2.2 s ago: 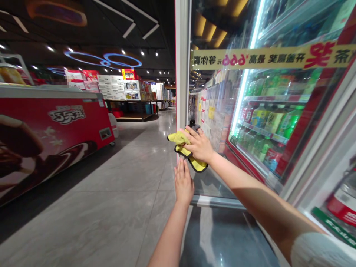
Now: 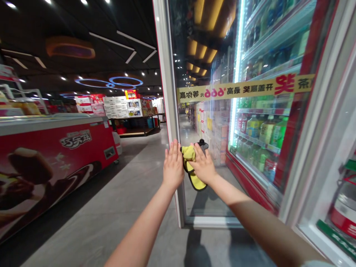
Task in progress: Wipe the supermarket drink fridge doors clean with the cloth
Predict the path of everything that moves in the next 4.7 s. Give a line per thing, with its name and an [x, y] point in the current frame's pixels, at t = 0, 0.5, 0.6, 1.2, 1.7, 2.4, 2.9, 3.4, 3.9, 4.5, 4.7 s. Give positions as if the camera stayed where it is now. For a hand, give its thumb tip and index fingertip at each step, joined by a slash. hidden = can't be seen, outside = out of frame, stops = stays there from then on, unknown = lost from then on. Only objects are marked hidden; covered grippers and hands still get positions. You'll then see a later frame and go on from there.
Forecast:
yellow cloth with black trim: [192, 163] [205, 155] [214, 143] [251, 152] [261, 157] [281, 140] [283, 153] [281, 142] [270, 140] [270, 123] [259, 127]
glass fridge door with yellow banner: [231, 96] [234, 98] [234, 96] [234, 94] [235, 91] [235, 91] [235, 90] [236, 89] [234, 89] [236, 91] [236, 92]
left hand: [177, 163]/[181, 144] [184, 163]/[191, 147] [191, 163]/[198, 147] [227, 158]/[235, 142] [234, 164]/[237, 144] [237, 164]/[242, 146] [238, 163]/[244, 146] [238, 164]/[244, 146] [237, 165]/[243, 148] [225, 163]/[232, 147] [217, 164]/[220, 146]
right hand: [194, 161]/[187, 155] [209, 157]/[200, 143] [216, 151]/[209, 134] [246, 152]/[249, 133] [261, 158]/[260, 138] [270, 143]/[272, 130] [278, 154]/[281, 138] [274, 141]/[278, 126] [265, 136]/[263, 124] [264, 125]/[261, 112] [255, 129]/[253, 116]

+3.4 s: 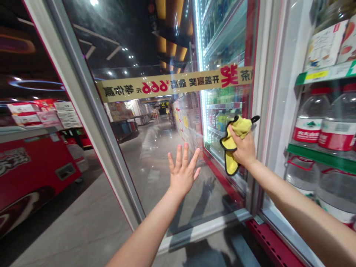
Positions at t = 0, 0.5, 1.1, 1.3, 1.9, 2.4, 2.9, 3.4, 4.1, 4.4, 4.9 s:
yellow cloth with black trim: [235, 139] [225, 139] [221, 122] [212, 126] [192, 147] [184, 144] [165, 146] [132, 133] [131, 135] [142, 8] [130, 130]
glass fridge door with yellow banner: [184, 88] [183, 88] [183, 89] [183, 91] [183, 93] [185, 93] [181, 93] [183, 95] [176, 94] [179, 92] [179, 92]
left hand: [199, 168]/[199, 150] [198, 169]/[199, 151] [185, 170]/[187, 153] [175, 173]/[173, 153] [172, 171]/[172, 153] [152, 181]/[158, 162] [145, 182]/[155, 170] [148, 187]/[150, 173] [129, 185]/[133, 168] [126, 186]/[137, 168] [127, 184]/[137, 169]
right hand: [230, 139]/[230, 123] [220, 135]/[218, 122] [216, 124]/[212, 111] [208, 129]/[205, 116] [191, 143]/[180, 133] [185, 145]/[170, 134] [168, 150]/[156, 139] [136, 140]/[121, 125] [131, 134]/[122, 127] [134, 60]/[127, 38] [134, 145]/[114, 136]

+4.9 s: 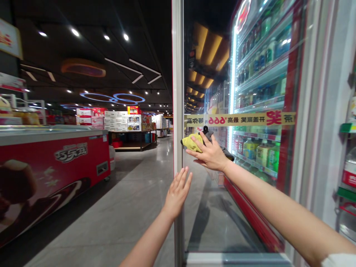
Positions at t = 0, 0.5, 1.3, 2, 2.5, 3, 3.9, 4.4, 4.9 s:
yellow cloth with black trim: [196, 144] [194, 156] [210, 146] [259, 134] [277, 138] [284, 134] [297, 136] [291, 114] [291, 124]
glass fridge door with yellow banner: [235, 122] [236, 123] [236, 121] [238, 118] [241, 117] [242, 116] [242, 115] [228, 113] [232, 113]
left hand: [181, 186]/[192, 174] [182, 189]/[191, 178] [196, 160]/[198, 143] [226, 160]/[231, 143] [233, 157]/[238, 140] [231, 156]/[237, 139] [231, 156]/[237, 140] [235, 160]/[236, 141] [239, 164]/[237, 143]
right hand: [196, 155]/[186, 146] [192, 160]/[185, 158] [211, 150]/[200, 142] [252, 140]/[250, 125] [271, 140]/[269, 124] [284, 132]/[283, 118] [294, 136]/[290, 121] [294, 115]/[298, 101] [291, 121]/[303, 115]

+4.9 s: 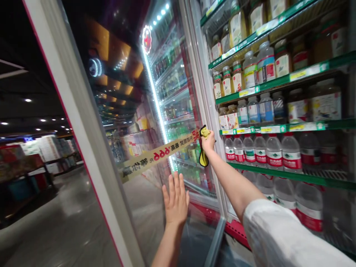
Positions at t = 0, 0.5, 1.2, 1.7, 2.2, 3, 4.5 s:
yellow cloth with black trim: [204, 139] [205, 140] [200, 126] [187, 129] [165, 145] [143, 152] [95, 170]
left hand: [187, 190]/[181, 175] [187, 190]/[181, 175] [185, 189]/[180, 174] [181, 191]/[176, 175] [181, 193]/[175, 177] [161, 211]/[158, 187] [131, 216]/[123, 190]
right hand: [203, 138]/[207, 133] [203, 136]/[204, 131] [198, 130]/[195, 124] [187, 137]/[184, 130] [172, 154]/[163, 149] [150, 165]/[137, 161] [108, 174]/[83, 180]

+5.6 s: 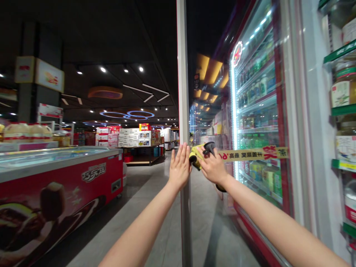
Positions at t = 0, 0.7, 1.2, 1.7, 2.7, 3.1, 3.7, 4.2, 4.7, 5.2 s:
yellow cloth with black trim: [201, 156] [212, 135] [244, 132] [268, 132] [289, 141] [290, 117] [284, 124] [261, 115] [249, 113] [232, 114]
glass fridge door with yellow banner: [233, 152] [236, 151] [238, 151] [240, 149] [250, 144] [249, 145] [247, 145] [241, 147] [239, 147] [236, 149]
left hand: [189, 163]/[188, 146] [190, 155]/[197, 140] [220, 158]/[222, 140] [234, 155]/[234, 137] [241, 156]/[232, 134] [240, 155]/[232, 134] [238, 156]/[232, 135] [237, 157]/[231, 136] [237, 159]/[232, 137] [231, 158]/[227, 139]
right hand: [200, 160]/[195, 153] [215, 141]/[204, 132] [239, 138]/[239, 126] [261, 135]/[258, 127] [288, 140]/[284, 130] [292, 117]/[286, 107] [283, 125]/[279, 115] [262, 120]/[258, 109] [250, 120]/[245, 109] [233, 121]/[228, 112]

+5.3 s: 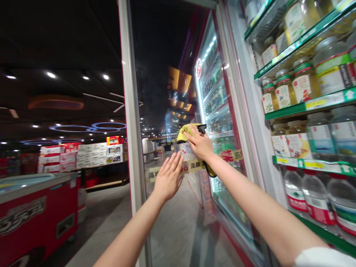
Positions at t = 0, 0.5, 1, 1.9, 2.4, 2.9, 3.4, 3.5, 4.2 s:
yellow cloth with black trim: [189, 134] [172, 141] [152, 139] [151, 141] [131, 111] [134, 150] [153, 147] [154, 138] [177, 142]
glass fridge door with yellow banner: [194, 162] [193, 163] [191, 166] [187, 168] [185, 170] [185, 169] [186, 167] [185, 166] [191, 161]
left hand: [182, 174]/[182, 157] [158, 182]/[159, 166] [157, 186]/[159, 169] [153, 188]/[158, 173] [154, 193]/[158, 176] [153, 195]/[156, 177] [153, 191]/[152, 173] [153, 190]/[152, 172] [159, 174]/[157, 162]
right hand: [189, 138]/[183, 131] [172, 145]/[166, 138] [153, 146]/[144, 139] [155, 145]/[144, 135] [135, 115]/[126, 110] [140, 150]/[126, 152] [153, 151]/[145, 141] [158, 144]/[150, 135] [177, 146]/[172, 136]

